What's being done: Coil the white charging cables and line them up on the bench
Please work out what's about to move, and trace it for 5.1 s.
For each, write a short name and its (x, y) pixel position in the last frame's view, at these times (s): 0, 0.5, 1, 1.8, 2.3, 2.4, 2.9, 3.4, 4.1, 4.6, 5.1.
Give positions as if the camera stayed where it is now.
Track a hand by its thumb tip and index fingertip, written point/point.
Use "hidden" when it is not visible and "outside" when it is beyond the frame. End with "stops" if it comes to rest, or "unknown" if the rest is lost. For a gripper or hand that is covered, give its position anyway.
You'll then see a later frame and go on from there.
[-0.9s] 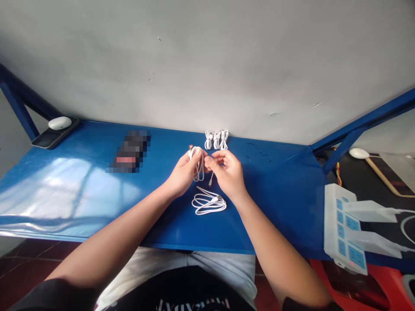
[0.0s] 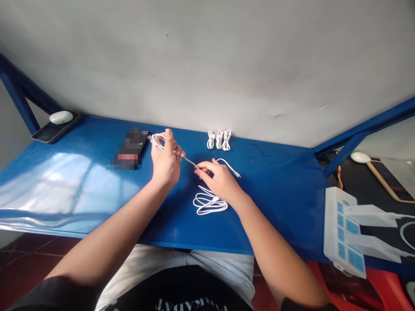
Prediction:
white charging cable: (165, 143) (186, 154) (205, 168) (197, 164) (193, 161) (192, 159) (194, 155) (207, 157) (202, 157) (210, 170) (211, 171)
left hand: (173, 126)/(170, 143) (201, 144)/(197, 152) (214, 159)/(209, 170) (212, 157)/(211, 159) (195, 140)/(198, 148) (190, 138)/(197, 149) (192, 143)/(191, 144) (207, 157)/(206, 147) (205, 146)/(202, 148) (214, 153)/(213, 162) (215, 155)/(216, 165)
right hand: (195, 172)/(193, 173) (207, 174)/(213, 178) (208, 166)/(213, 158) (219, 152)/(227, 153) (223, 152)/(230, 152) (225, 151)/(233, 151) (268, 135)/(272, 142) (259, 137)/(261, 142) (213, 162)/(215, 152) (216, 159)/(217, 158) (216, 157)/(219, 156)

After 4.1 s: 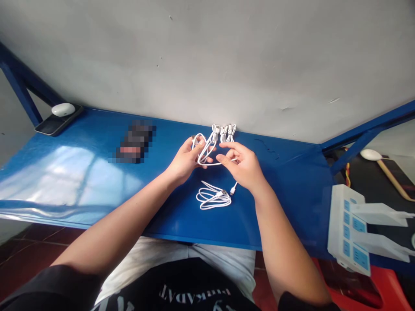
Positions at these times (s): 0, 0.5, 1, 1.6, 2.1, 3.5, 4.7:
white charging cable: (206, 151) (214, 164) (215, 165) (214, 159) (209, 155) (197, 146) (205, 149)
left hand: (209, 140)/(206, 142) (219, 147)/(218, 156) (220, 149)/(220, 159) (230, 168)/(222, 160) (226, 159)/(220, 161) (207, 137)/(201, 141) (222, 155)/(212, 153)
right hand: (217, 156)/(219, 147) (221, 152)/(222, 152) (221, 151)/(223, 150) (218, 153)/(225, 148) (218, 151)/(221, 150) (208, 160)/(208, 160) (207, 163)/(210, 161)

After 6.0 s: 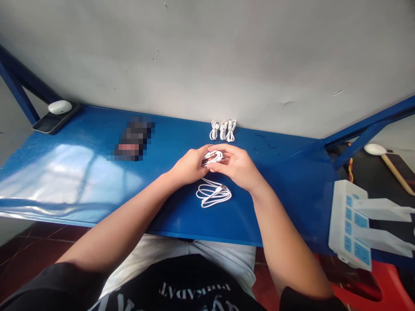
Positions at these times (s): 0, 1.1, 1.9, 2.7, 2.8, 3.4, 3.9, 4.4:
white charging cable: (213, 158) (211, 159) (204, 156) (207, 153) (208, 153) (207, 151) (213, 154) (216, 158)
left hand: (211, 167)/(217, 154) (226, 173)/(215, 167) (221, 155)/(210, 167) (222, 157)/(216, 156) (223, 157)/(216, 158) (220, 156)/(208, 162) (220, 158)/(218, 159) (220, 157)/(219, 163)
right hand: (208, 165)/(208, 150) (211, 159)/(209, 148) (197, 184)/(207, 134) (206, 172)/(204, 140) (207, 171)/(205, 139) (214, 153)/(211, 140) (209, 157)/(209, 142) (220, 148)/(220, 144)

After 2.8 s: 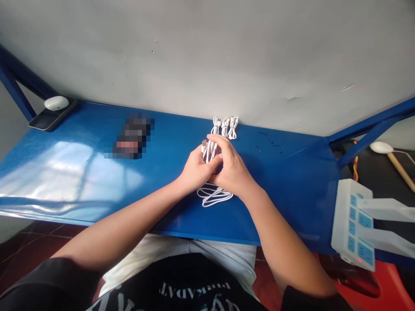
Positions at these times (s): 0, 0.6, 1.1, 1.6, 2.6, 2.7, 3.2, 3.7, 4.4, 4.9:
white charging cable: (209, 151) (209, 149) (215, 153) (218, 157) (219, 150) (219, 151) (218, 154) (218, 153) (223, 152) (217, 150)
left hand: (225, 155)/(217, 156) (222, 155)/(209, 160) (222, 156)/(220, 157) (222, 156)/(221, 162) (222, 157)/(216, 156) (219, 157)/(217, 156) (215, 159)/(214, 158) (213, 158)/(212, 157) (228, 155)/(227, 162) (222, 150)/(226, 150)
right hand: (208, 169)/(206, 136) (217, 151)/(213, 137) (211, 155)/(211, 139) (222, 145)/(223, 141) (221, 150)/(222, 144) (219, 150)/(221, 143) (217, 149)/(217, 151) (216, 148)/(221, 148) (226, 141)/(224, 141) (270, 139)/(271, 139)

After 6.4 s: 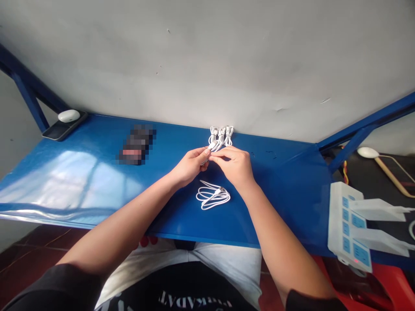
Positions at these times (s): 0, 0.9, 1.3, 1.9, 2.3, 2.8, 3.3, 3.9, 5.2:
white charging cable: (213, 149) (213, 147) (218, 158) (215, 158) (213, 151) (211, 152) stops
left hand: (215, 150)/(212, 159) (214, 152)/(213, 157) (217, 163)/(216, 169) (214, 161)/(216, 166) (212, 153)/(213, 154) (218, 155)/(218, 152) (219, 154)/(211, 160) (219, 156)/(217, 156) (219, 160)/(219, 155)
right hand: (212, 156)/(209, 158) (211, 156)/(221, 146) (212, 171)/(205, 148) (212, 169)/(213, 164) (212, 158)/(209, 161) (216, 156)/(214, 163) (218, 157)/(219, 168) (219, 158)/(221, 169) (214, 156)/(217, 164)

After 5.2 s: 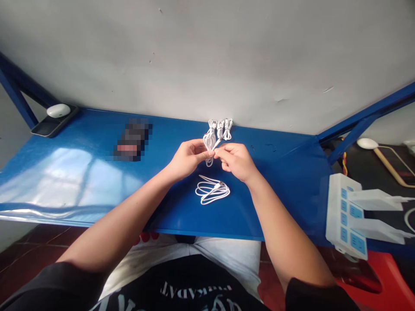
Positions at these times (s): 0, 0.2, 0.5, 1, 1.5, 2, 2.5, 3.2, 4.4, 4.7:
white charging cable: (209, 148) (210, 147) (208, 147) (208, 144) (216, 147) (210, 150) (209, 147) (208, 148) (202, 130) (202, 130)
left hand: (218, 154)/(218, 149) (218, 154)/(219, 149) (213, 150)/(215, 147) (214, 150)/(214, 144) (215, 155)/(218, 145) (215, 153)/(216, 151) (215, 152)/(218, 146) (215, 151)/(215, 144) (226, 183)/(222, 163) (211, 191)/(211, 184)
right hand: (213, 150)/(216, 158) (213, 148)/(217, 158) (215, 147)/(215, 148) (214, 147)/(213, 152) (216, 151)/(214, 156) (214, 153)/(212, 154) (213, 149)/(214, 148) (214, 149)/(212, 156) (267, 150)/(263, 141) (248, 145)/(241, 137)

